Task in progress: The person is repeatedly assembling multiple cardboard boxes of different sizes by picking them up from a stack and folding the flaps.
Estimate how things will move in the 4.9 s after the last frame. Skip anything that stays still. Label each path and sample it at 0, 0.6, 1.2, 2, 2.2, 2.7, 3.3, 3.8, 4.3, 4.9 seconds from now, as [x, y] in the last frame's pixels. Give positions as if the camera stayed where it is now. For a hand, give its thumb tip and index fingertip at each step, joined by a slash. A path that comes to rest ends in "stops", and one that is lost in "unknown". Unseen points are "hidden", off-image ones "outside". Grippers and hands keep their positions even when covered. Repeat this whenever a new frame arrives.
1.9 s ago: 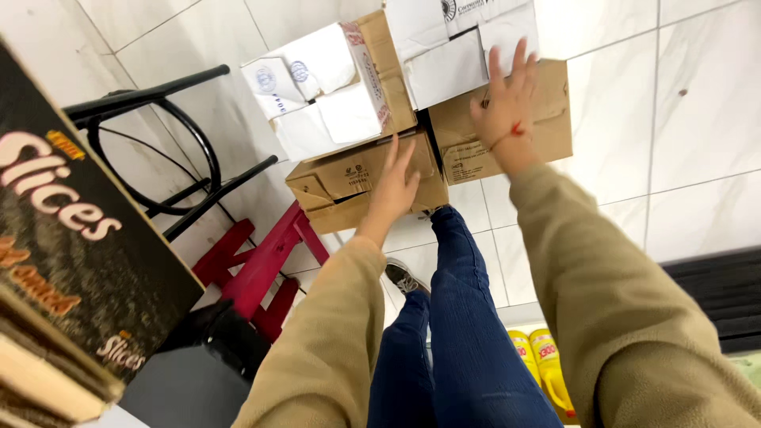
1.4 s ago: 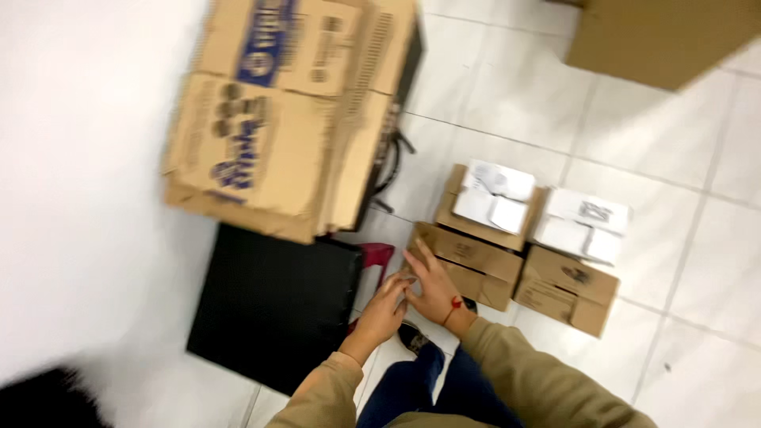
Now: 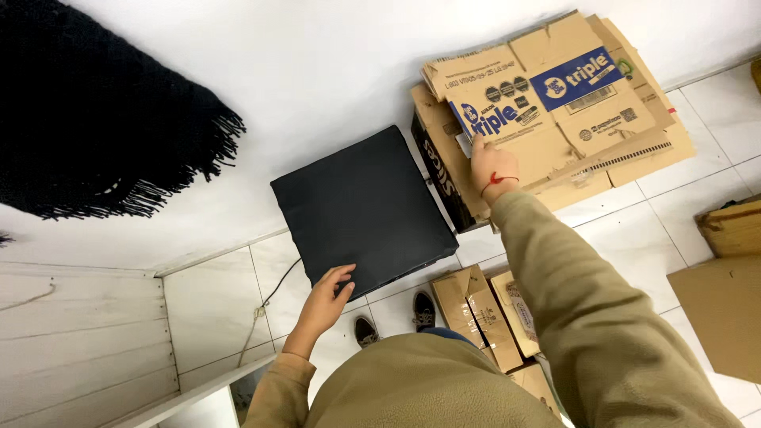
brown cardboard box with blue Triple logo: [541, 105] [352, 222] [362, 242] [354, 229] [353, 221] [347, 205] [362, 204] [373, 212] [351, 206] [348, 206]
left hand: [351, 285]/[354, 267] [234, 233]/[213, 219] [288, 271]/[260, 256] [301, 261]/[241, 256] [313, 261]/[251, 249] [341, 271]/[335, 266] [315, 243]/[293, 233] [319, 250]/[305, 230] [350, 216]/[319, 172] [331, 220]/[305, 180]
right hand: [478, 157]/[481, 136] [458, 226]/[455, 213] [423, 200]/[437, 178] [413, 215]/[447, 177] [410, 220]/[439, 174] [370, 233]/[393, 188] [438, 199]/[428, 170] [462, 206]/[447, 180] [397, 241]/[398, 195] [366, 265]/[372, 233]

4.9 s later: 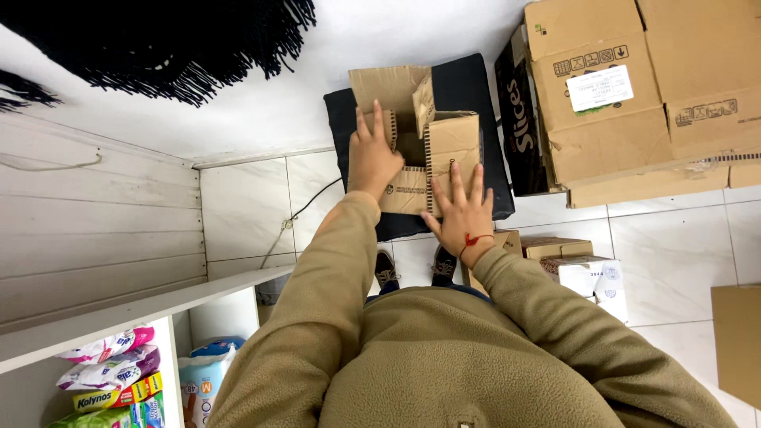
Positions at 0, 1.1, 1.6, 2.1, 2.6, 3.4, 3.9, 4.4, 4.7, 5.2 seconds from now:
brown cardboard box with blue Triple logo: [419, 145] [409, 150] [406, 170] [405, 175] [415, 168] [419, 170] [429, 137] [419, 138] [418, 141] [426, 139]
left hand: [392, 155]/[373, 103] [374, 157]/[357, 138] [379, 165]/[366, 144] [383, 171]/[370, 149] [376, 171]/[361, 151] [396, 165]/[363, 150] [336, 162]/[337, 130] [363, 178]/[365, 150] [376, 178]/[382, 157] [389, 159]/[390, 145]
right hand: [421, 213]/[433, 180] [450, 100]/[453, 89] [472, 136]/[467, 141] [415, 180]/[390, 139] [435, 163]/[405, 154] [453, 178]/[467, 150] [541, 124]/[512, 115] [476, 170]/[483, 128] [454, 193]/[449, 152] [470, 185]/[475, 153]

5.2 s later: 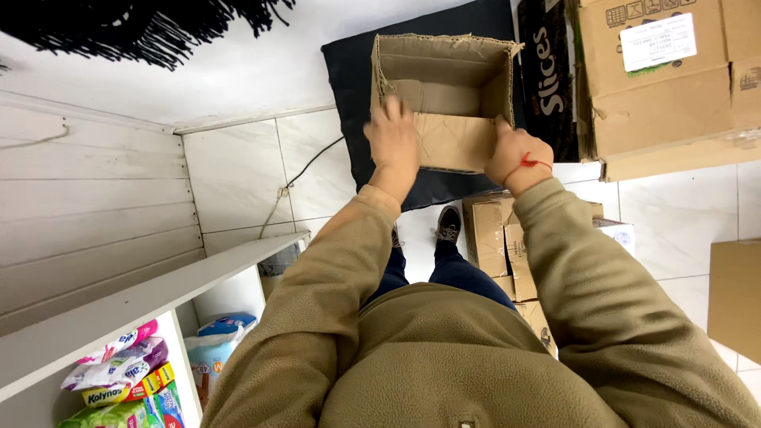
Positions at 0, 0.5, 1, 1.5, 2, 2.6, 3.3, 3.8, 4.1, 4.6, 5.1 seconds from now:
brown cardboard box with blue Triple logo: [445, 105] [436, 125] [429, 135] [416, 135] [413, 141] [414, 136] [411, 149] [457, 180] [503, 235] [558, 322] [633, 367]
left hand: [401, 128]/[403, 112] [451, 180]/[450, 133] [440, 191]/[458, 185] [440, 191]/[466, 161] [443, 185]/[464, 165] [463, 178]/[455, 170] [390, 151]/[341, 135] [441, 160]/[417, 146] [502, 215]/[471, 187] [573, 313]/[563, 276] [629, 363]/[637, 331]
right hand: [494, 158]/[499, 120] [507, 166]/[512, 110] [477, 147]/[488, 128] [467, 151]/[459, 117] [442, 128]/[455, 129] [454, 172]/[461, 156] [450, 161]/[472, 126] [502, 212]/[517, 200] [543, 279]/[545, 265] [556, 353]/[553, 355] [630, 394]/[640, 410]

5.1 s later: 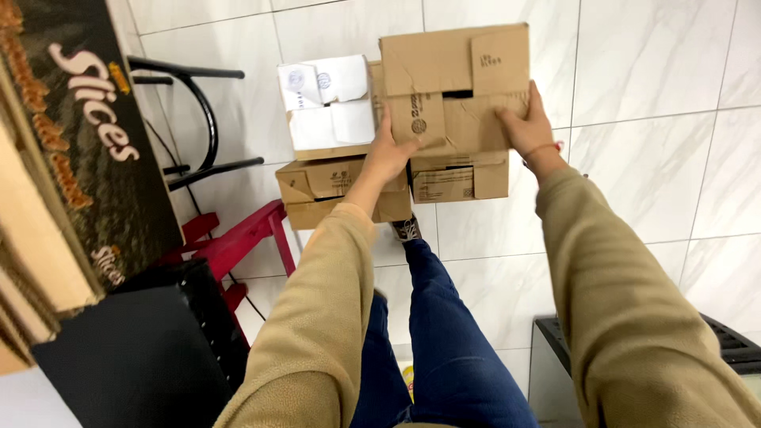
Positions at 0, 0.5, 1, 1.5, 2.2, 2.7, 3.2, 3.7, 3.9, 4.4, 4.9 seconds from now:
brown cardboard box with blue Triple logo: [455, 92] [420, 88] stops
left hand: [423, 137]/[387, 103] [408, 187]/[383, 150] [174, 381]/[113, 360] outside outside outside outside outside outside outside outside
right hand: [492, 106]/[529, 78] [470, 138]/[502, 98] [233, 292]/[210, 256] [27, 337]/outside outside outside outside outside outside outside outside

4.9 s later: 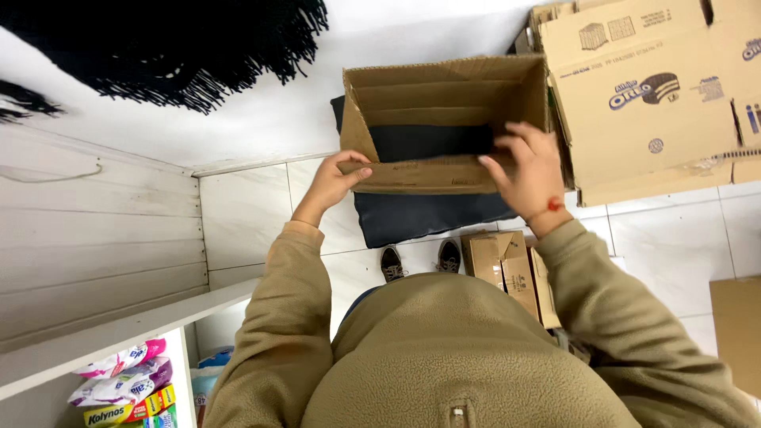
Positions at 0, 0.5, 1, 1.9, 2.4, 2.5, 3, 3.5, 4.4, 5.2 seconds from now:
long brown cardboard box with white label and green logo: [445, 126] [443, 134] [442, 133] [438, 133] [434, 147] [433, 148] [441, 142] [438, 137] [428, 169] [425, 162]
left hand: [375, 170]/[370, 161] [376, 177]/[370, 171] [378, 142]/[350, 131] [493, 80]/[483, 81] [456, 163]/[462, 134] [391, 140]/[386, 102] [331, 112]/[343, 115] [380, 190]/[343, 139] [389, 185]/[380, 178] [454, 145]/[480, 120]
right hand: [480, 159]/[497, 145] [422, 152]/[417, 126] [515, 132]/[556, 72] [489, 164]/[498, 138] [481, 163]/[484, 150] [513, 151]/[519, 142] [554, 105]/[524, 109] [549, 133]/[520, 119] [498, 200]/[517, 156] [494, 204]/[512, 158]

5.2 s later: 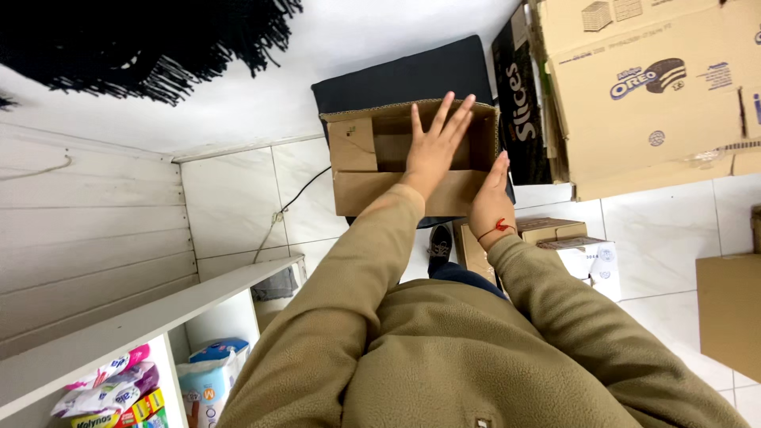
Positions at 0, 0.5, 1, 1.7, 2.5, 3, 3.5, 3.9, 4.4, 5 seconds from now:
long brown cardboard box with white label and green logo: [413, 160] [415, 162] [405, 169] [402, 176] [407, 173] [411, 176] [411, 178] [438, 221] [534, 308] [541, 291]
left hand: [444, 140]/[471, 113] [402, 158]/[392, 126] [366, 145]/[335, 121] [328, 132]/[334, 133] [326, 129]/[327, 135] [377, 152]/[350, 126] [363, 166]/[337, 151] [404, 206]/[379, 177] [515, 271]/[513, 237] [505, 288]/[517, 277]
right hand: [486, 200]/[505, 153] [436, 204]/[449, 170] [439, 128]/[413, 86] [439, 150]/[422, 135] [429, 166]/[397, 143] [448, 147]/[461, 115] [470, 168]/[485, 167] [522, 241]/[512, 241] [584, 356]/[565, 351] [510, 337]/[524, 336]

